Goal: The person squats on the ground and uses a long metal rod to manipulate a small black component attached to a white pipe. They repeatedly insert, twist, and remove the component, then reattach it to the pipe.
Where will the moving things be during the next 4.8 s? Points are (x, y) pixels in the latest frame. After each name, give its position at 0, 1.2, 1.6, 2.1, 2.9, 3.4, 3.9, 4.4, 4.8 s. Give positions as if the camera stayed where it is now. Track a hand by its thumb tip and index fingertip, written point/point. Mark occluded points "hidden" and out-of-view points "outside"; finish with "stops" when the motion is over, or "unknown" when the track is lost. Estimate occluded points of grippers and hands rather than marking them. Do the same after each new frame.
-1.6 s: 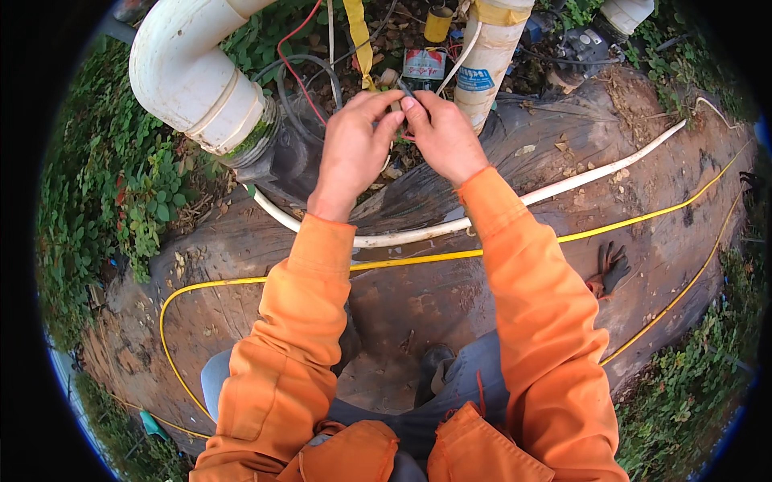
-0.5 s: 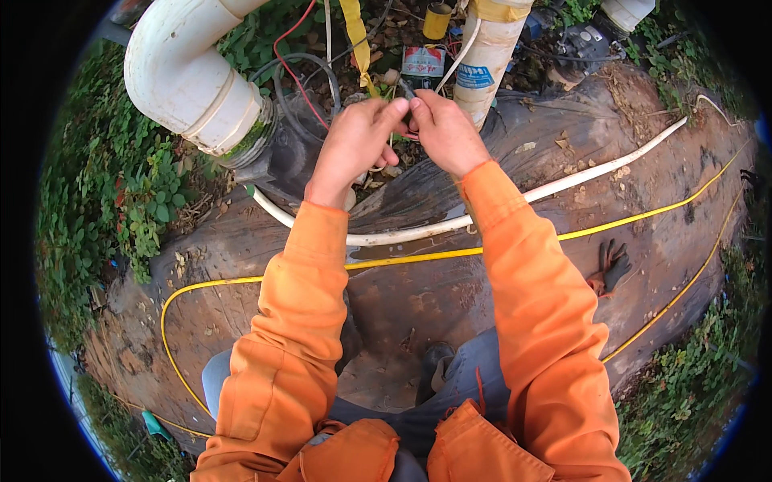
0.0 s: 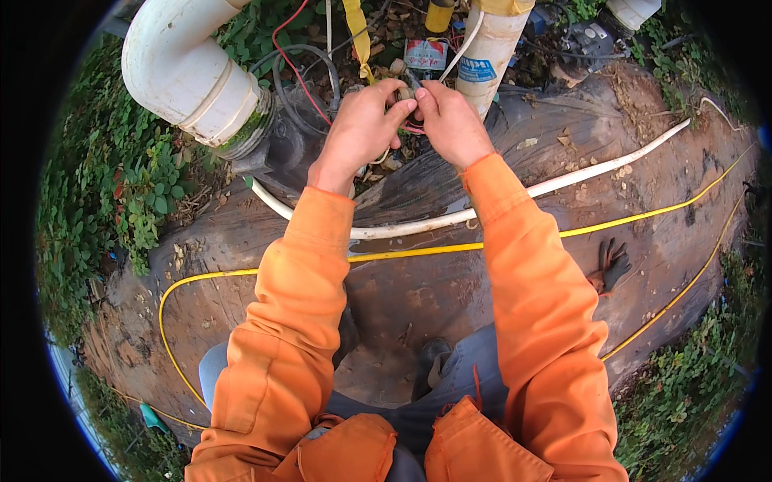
metal spray wand with green handle: (414, 84) (412, 82) (415, 77) (429, 68) (422, 86) (436, 82) stops
left hand: (418, 89)/(403, 97) (404, 86)/(402, 120) (405, 84)/(403, 116) (410, 61)/(418, 97) (408, 77)/(405, 74) (422, 52)/(427, 80) (422, 58)/(424, 78) (424, 65)/(421, 70) (426, 56)/(431, 72)
right hand: (419, 90)/(421, 100) (417, 92)/(420, 101) (421, 86)/(422, 95) (430, 79)/(439, 85) (427, 95)/(422, 101) (442, 88)/(445, 98) stops

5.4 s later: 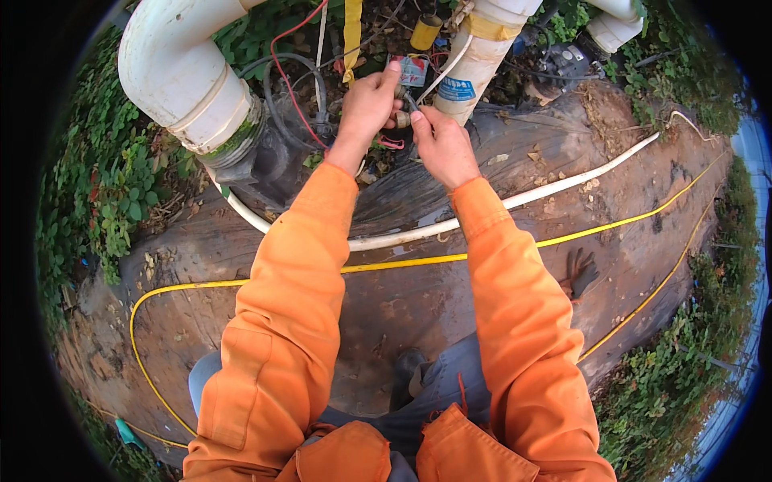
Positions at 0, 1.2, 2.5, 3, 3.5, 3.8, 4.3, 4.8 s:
left hand: (401, 70)/(401, 86) (392, 79)/(398, 90) (392, 85)/(400, 129) (404, 114)/(400, 107) (404, 98)/(399, 129) (410, 110)/(400, 131) (405, 69)/(419, 82) (407, 72)/(421, 84)
right hand: (417, 114)/(420, 124) (430, 112)/(423, 130) (412, 106)/(413, 109) (415, 105)/(416, 111) (417, 106)/(415, 116) (418, 109)/(407, 126) (423, 108)/(415, 127) (426, 108)/(424, 115)

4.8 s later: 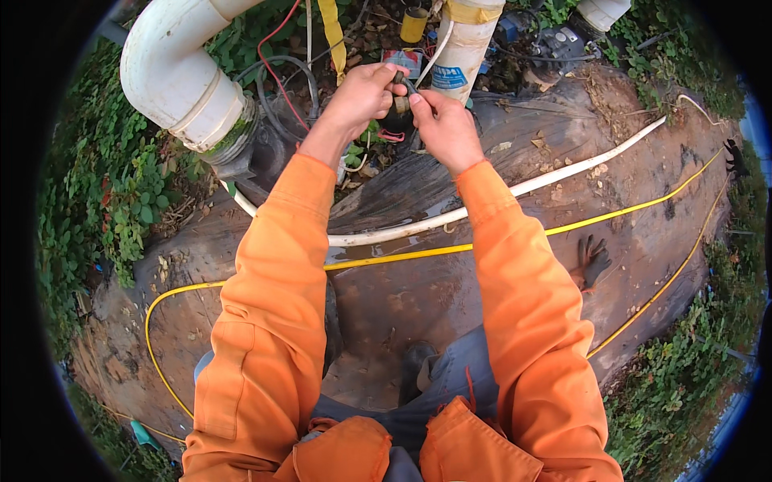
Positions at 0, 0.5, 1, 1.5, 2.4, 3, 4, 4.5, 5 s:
metal spray wand with green handle: (409, 89) (412, 88) (415, 88) (412, 88) (410, 102) (415, 111) (424, 203) (425, 197) (430, 90)
small brass nozzle cap: hidden hidden hidden hidden (387, 129) (373, 127) (370, 148) hidden hidden
left hand: (393, 63)/(408, 74) (400, 68)/(406, 70) (397, 73)/(405, 61) (392, 77)/(398, 61) (366, 111)/(371, 100) (364, 113)/(360, 103) (362, 127)/(369, 119) (367, 121)/(373, 123) (401, 82)/(415, 85)
right hand: (414, 96)/(413, 103) (418, 94)/(418, 102) (420, 94)/(418, 109) (418, 94)/(416, 107) (412, 113)/(419, 102) (412, 122)/(419, 111) (381, 134)/(381, 137) (381, 123)/(376, 138) (432, 97)/(438, 99)

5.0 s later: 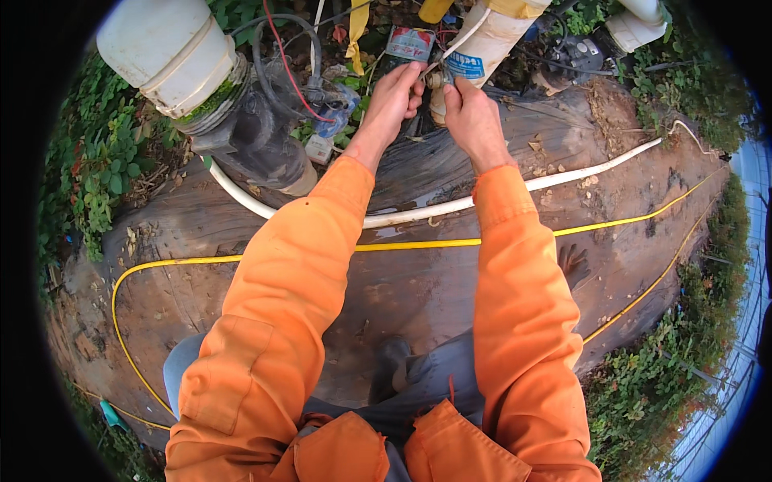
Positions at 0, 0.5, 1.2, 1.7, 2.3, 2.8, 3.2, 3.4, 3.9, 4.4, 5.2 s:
metal spray wand with green handle: (445, 77) (446, 125) (428, 141) (474, 260) (479, 255) (483, 255) (485, 262) (486, 264) (481, 264) (480, 265) (481, 271)
left hand: (415, 64)/(427, 68) (429, 98)/(437, 104) (409, 120)/(425, 127) (418, 119)/(436, 129) (426, 117)/(439, 128) (421, 118)/(444, 117) (425, 121)/(442, 118) (427, 118)/(444, 120) (418, 118)/(437, 121) (419, 118)/(433, 129) (408, 114)/(434, 125)
right hand: (447, 85)/(451, 88) (445, 138)/(451, 138) (425, 154)/(435, 156) (434, 159)/(442, 159) (442, 157)/(444, 170) (445, 155)/(445, 168) (443, 157)/(442, 169) (442, 158)/(442, 168) (437, 160)/(439, 173) stops

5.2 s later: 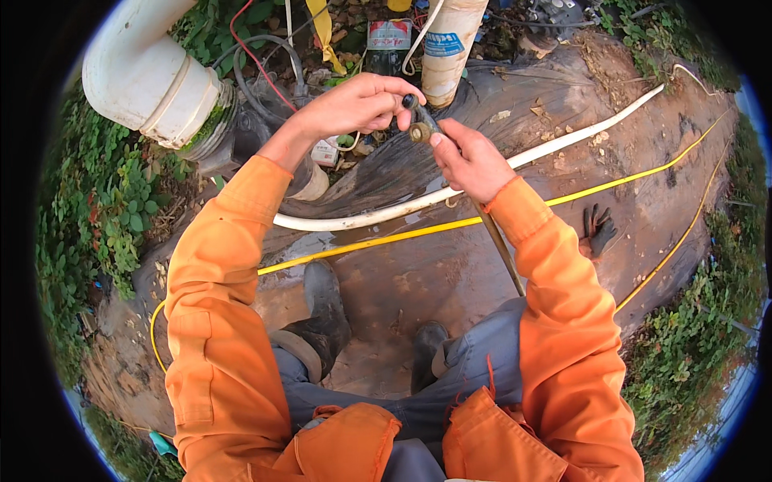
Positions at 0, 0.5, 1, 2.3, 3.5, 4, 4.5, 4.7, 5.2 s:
metal spray wand with green handle: (498, 241) (499, 238) (503, 238) (490, 230) (483, 224) (498, 240) (490, 223) (494, 227) (483, 220)
left hand: (395, 101)/(423, 106) (406, 100)/(427, 107) (410, 96)/(434, 100) (368, 92)/(379, 79) (357, 83)/(357, 73) (367, 86)/(364, 76) (370, 81)/(367, 72) (380, 81)/(375, 72) (361, 84)/(361, 77)
right hand: (431, 142)/(436, 151) (432, 140)/(436, 149) (438, 136)/(441, 142) (427, 130)/(433, 130) (430, 136)/(435, 140) (443, 131)/(444, 136) (444, 126)/(442, 135) (447, 125)/(446, 134) (433, 130)/(433, 139)

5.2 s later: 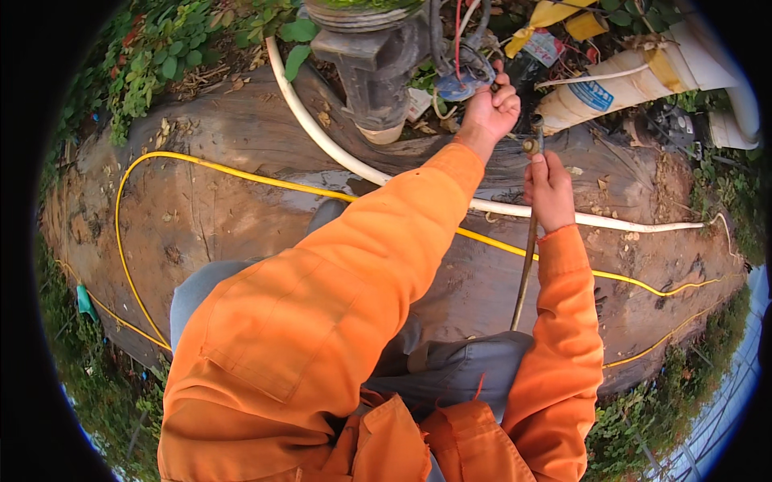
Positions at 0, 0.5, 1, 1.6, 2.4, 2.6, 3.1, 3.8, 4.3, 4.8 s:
metal spray wand with green handle: (528, 259) (526, 267) (526, 264) (518, 258) (511, 236) (516, 238) (522, 239) (506, 219) (470, 255) (487, 238)
left hand: (490, 68)/(496, 63) (486, 63)/(499, 58) (489, 65)/(498, 57) (488, 69)/(500, 66) (478, 76)/(489, 70) (484, 65)/(496, 60) (495, 59)/(500, 56) (487, 60)/(498, 66) (455, 54)/(471, 58) (475, 65)/(483, 67)
right hand: (535, 156)/(527, 162) (532, 157)/(527, 166) (531, 156)/(526, 163) (518, 138)/(515, 149) (506, 95)/(507, 105) (515, 95)/(512, 104) (524, 100)/(523, 108) (521, 148)/(522, 138) (531, 379)/(528, 380) (480, 383)/(481, 385)

